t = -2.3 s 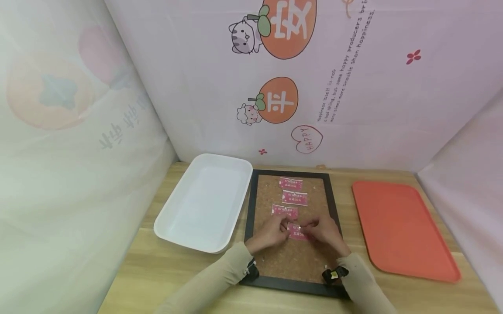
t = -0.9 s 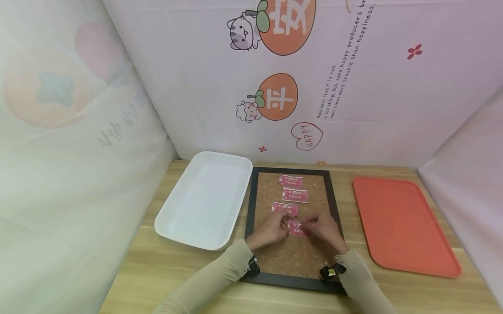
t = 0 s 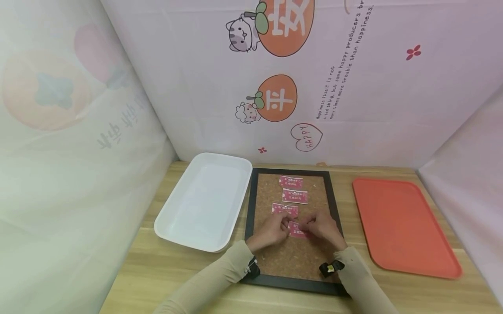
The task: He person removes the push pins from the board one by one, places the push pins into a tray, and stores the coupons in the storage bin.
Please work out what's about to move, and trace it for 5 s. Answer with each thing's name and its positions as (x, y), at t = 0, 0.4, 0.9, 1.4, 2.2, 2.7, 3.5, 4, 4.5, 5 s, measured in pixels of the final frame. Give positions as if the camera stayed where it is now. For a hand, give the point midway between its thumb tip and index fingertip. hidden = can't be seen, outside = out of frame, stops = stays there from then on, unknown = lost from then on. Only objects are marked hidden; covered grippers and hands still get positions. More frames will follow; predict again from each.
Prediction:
pink coupon: (298, 229) (298, 229) (297, 230) (297, 229) (282, 212) (251, 194) (221, 195) (218, 201) (215, 206) (214, 208)
small metal push pin: (299, 226) (299, 226) (300, 227) (300, 227) (311, 214) (341, 213) (374, 222) (380, 229) (382, 233) (383, 232)
left hand: (295, 227) (296, 227) (296, 226) (296, 225) (277, 205) (247, 191) (218, 191) (214, 197) (211, 204) (211, 205)
right hand: (306, 227) (307, 227) (307, 227) (307, 226) (318, 216) (346, 214) (379, 221) (386, 227) (389, 233) (390, 230)

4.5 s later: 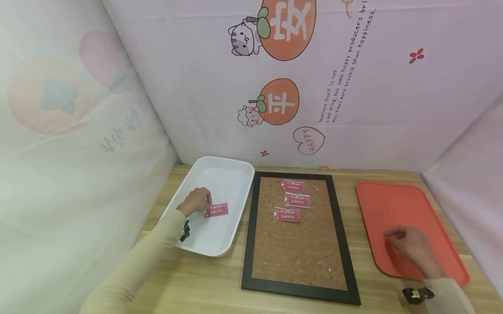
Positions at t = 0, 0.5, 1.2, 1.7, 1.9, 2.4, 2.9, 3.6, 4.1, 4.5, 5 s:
left hand: (213, 207) (213, 208) (222, 196) (247, 189) (258, 189) (272, 196) (280, 202) (285, 207) stops
right hand: (393, 237) (393, 234) (375, 218) (349, 211) (338, 212) (321, 212) (308, 210) (300, 210) stops

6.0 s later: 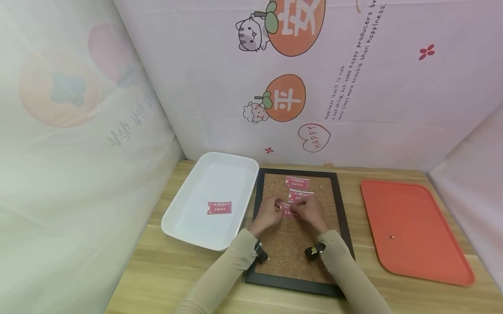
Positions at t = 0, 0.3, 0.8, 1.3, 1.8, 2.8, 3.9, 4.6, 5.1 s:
pink coupon: (288, 209) (288, 209) (288, 209) (288, 210) (289, 204) (266, 190) (229, 189) (225, 195) (223, 195)
small metal push pin: (291, 207) (291, 207) (291, 207) (292, 208) (297, 205) (317, 204) (352, 212) (369, 219) (379, 222)
left hand: (288, 206) (287, 207) (286, 207) (288, 206) (285, 198) (259, 185) (224, 186) (221, 191) (220, 193)
right hand: (298, 207) (298, 207) (298, 207) (299, 207) (303, 204) (324, 204) (357, 213) (375, 219) (384, 220)

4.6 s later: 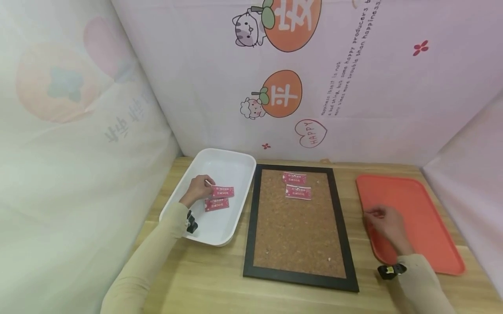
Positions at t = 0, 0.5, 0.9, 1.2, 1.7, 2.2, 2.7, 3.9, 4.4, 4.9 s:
small metal push pin: (365, 214) (374, 216) (375, 216) (375, 216) hidden hidden hidden (375, 216) stops
left hand: (218, 187) (217, 189) (218, 189) (218, 189) (217, 184) (226, 180) (247, 176) (288, 181) (290, 185) (292, 187)
right hand: (370, 213) (379, 214) (382, 216) (382, 216) (379, 206) (368, 198) (348, 191) (316, 187) (309, 187) (307, 187)

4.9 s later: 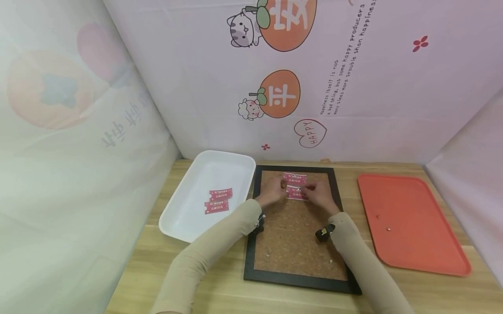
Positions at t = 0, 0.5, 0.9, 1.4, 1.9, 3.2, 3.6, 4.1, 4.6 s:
pink coupon: (297, 193) (297, 193) (297, 193) (297, 192) (296, 192) (296, 192) (296, 191) (296, 193) (288, 182)
left hand: (292, 188) (293, 190) (294, 190) (295, 190) (295, 188) (294, 186) (294, 187) (292, 188) (283, 176)

